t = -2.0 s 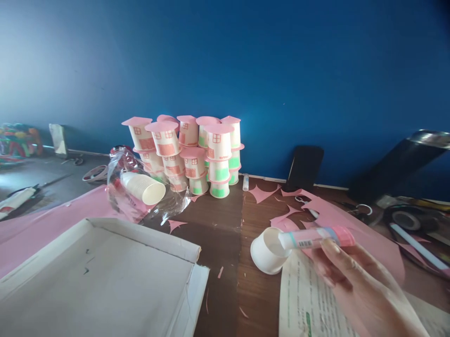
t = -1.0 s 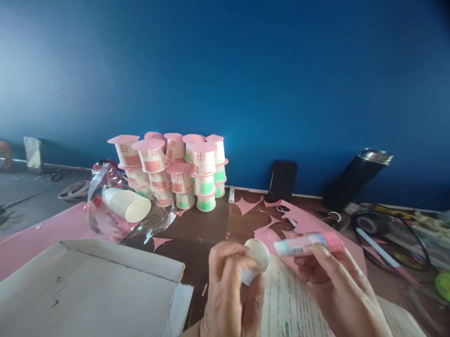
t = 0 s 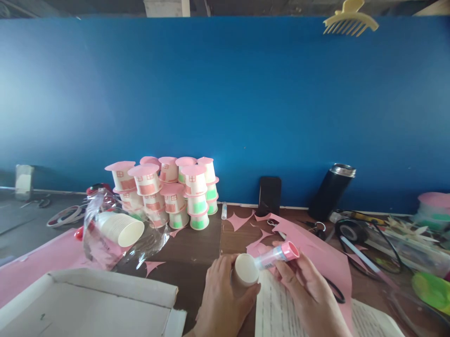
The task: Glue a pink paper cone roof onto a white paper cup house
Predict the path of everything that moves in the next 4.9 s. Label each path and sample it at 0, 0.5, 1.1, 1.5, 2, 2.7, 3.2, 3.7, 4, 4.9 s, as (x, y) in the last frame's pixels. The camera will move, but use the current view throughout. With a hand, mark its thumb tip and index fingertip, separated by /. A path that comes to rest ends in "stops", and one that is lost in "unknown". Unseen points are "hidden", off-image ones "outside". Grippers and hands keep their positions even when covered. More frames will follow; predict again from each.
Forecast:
pink glue stick: (277, 256) (282, 252) (279, 259) (282, 259) (277, 262) (278, 265) (274, 263) (276, 264) stops
left hand: (249, 283)/(243, 262) (247, 283)/(243, 259) (249, 290)/(243, 257) (244, 290)/(235, 253) (244, 289)/(238, 254) (246, 288)/(239, 255) (247, 294)/(239, 254) (245, 293)/(239, 253) (242, 292)/(238, 254) (247, 293)/(246, 264)
right hand: (278, 261)/(273, 253) (286, 256)/(285, 270) (276, 262)/(273, 255) (279, 264)/(277, 254) (272, 268)/(268, 250) (274, 271)/(270, 258) (271, 273)/(268, 246) (277, 279)/(266, 253) (277, 276)/(278, 246) (271, 275)/(266, 249)

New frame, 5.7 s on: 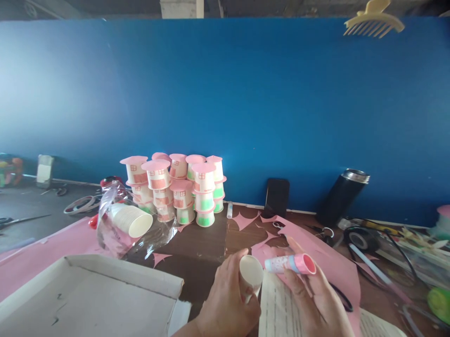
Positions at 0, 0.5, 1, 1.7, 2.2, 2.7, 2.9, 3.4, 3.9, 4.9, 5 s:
left hand: (244, 297)/(246, 253) (252, 291)/(247, 263) (247, 294)/(252, 262) (257, 296)/(245, 266) (252, 294)/(247, 265) (251, 289)/(250, 265) (250, 288)/(250, 264) (251, 289)/(248, 260) (252, 290)/(247, 259) (249, 286)/(249, 257) (250, 288)/(250, 258)
right hand: (286, 270)/(286, 241) (280, 282)/(274, 256) (284, 273)/(286, 242) (284, 277)/(282, 250) (281, 278)/(277, 248) (281, 276)/(277, 253) (279, 278)/(277, 252) (282, 276)/(277, 249) (279, 279)/(276, 248) (286, 270)/(288, 242) (285, 269)/(287, 241)

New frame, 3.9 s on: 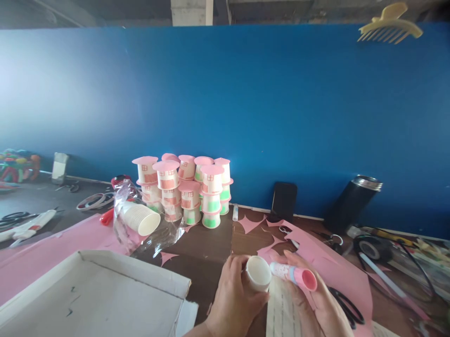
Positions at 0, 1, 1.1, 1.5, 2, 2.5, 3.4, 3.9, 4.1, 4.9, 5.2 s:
pink glue stick: (293, 274) (299, 269) (296, 267) (293, 266) (292, 265) (292, 263) (293, 264) (293, 268) stops
left hand: (259, 294)/(254, 263) (257, 290)/(257, 261) (257, 292)/(258, 262) (266, 301)/(258, 264) (265, 298)/(258, 264) (264, 297)/(259, 265) (264, 300)/(252, 257) (265, 304)/(251, 259) (260, 292)/(250, 260) (264, 297)/(254, 263) (256, 290)/(252, 261)
right hand: (288, 285)/(285, 252) (295, 276)/(297, 247) (294, 274)/(295, 247) (293, 276)/(294, 247) (292, 272)/(294, 243) (291, 271)/(290, 255) (292, 271)/(290, 256) (291, 275)/(290, 255) (290, 277)/(290, 254) (291, 277)/(287, 256) (289, 278)/(286, 257)

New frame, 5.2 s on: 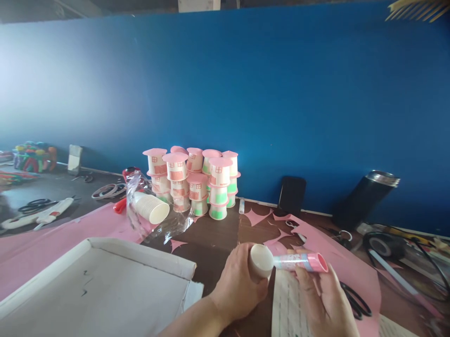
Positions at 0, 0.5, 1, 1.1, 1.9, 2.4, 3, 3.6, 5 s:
pink glue stick: (300, 262) (297, 269) (301, 262) (302, 261) (302, 256) (301, 256) (288, 265) (295, 260) (289, 253)
left hand: (263, 279)/(259, 252) (265, 273)/(258, 255) (266, 279)/(260, 250) (265, 279)/(260, 251) (270, 282)/(263, 253) (270, 281)/(263, 253) (269, 284)/(267, 258) stops
right hand: (297, 269)/(294, 250) (294, 276)/(290, 255) (298, 271)/(296, 251) (299, 270)/(298, 250) (302, 263)/(299, 246) (302, 262)/(298, 245) (290, 277)/(285, 253) (295, 269)/(292, 248) (287, 263)/(286, 240)

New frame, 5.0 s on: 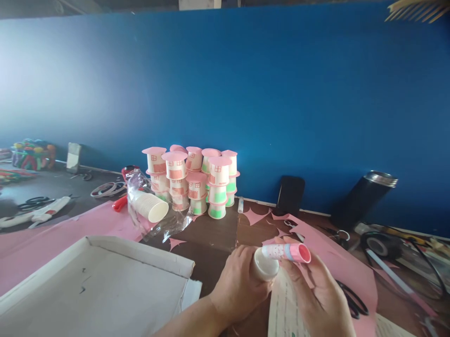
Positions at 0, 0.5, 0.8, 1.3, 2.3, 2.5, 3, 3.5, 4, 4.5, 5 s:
pink glue stick: (286, 252) (275, 257) (279, 257) (302, 250) (286, 246) (283, 250) (286, 249) (291, 247) (285, 250) (282, 257) (282, 259)
right hand: (285, 262)/(283, 239) (277, 264)/(271, 246) (280, 265)/(277, 246) (303, 254)/(300, 245) (283, 254)/(285, 240) (282, 257)/(282, 243) (284, 255)/(285, 241) (288, 252)/(292, 242) (281, 257)/(286, 244) (275, 262)/(278, 249) (275, 263)/(278, 252)

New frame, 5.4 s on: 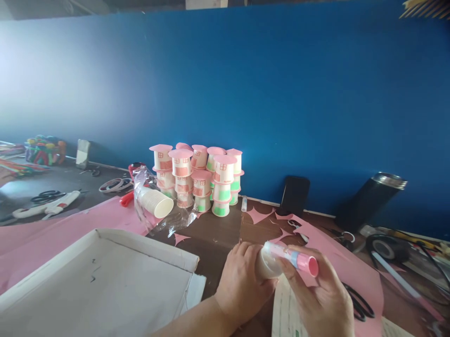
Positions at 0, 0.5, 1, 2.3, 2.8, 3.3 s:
white paper cup: (267, 263) (264, 265) (263, 260) (265, 259) (266, 260) (256, 252)
pink glue stick: (291, 256) (284, 262) (277, 270) (288, 265) (329, 251) hidden
left hand: (269, 280)/(266, 253) (267, 280)/(264, 255) (260, 274)/(262, 257) (271, 275)/(262, 253) (270, 277)/(263, 251) (261, 255)/(252, 237)
right hand: (284, 260)/(287, 253) (278, 265)/(282, 256) (276, 274)/(272, 259) (282, 270)/(280, 248) (321, 253)/(318, 244) unknown

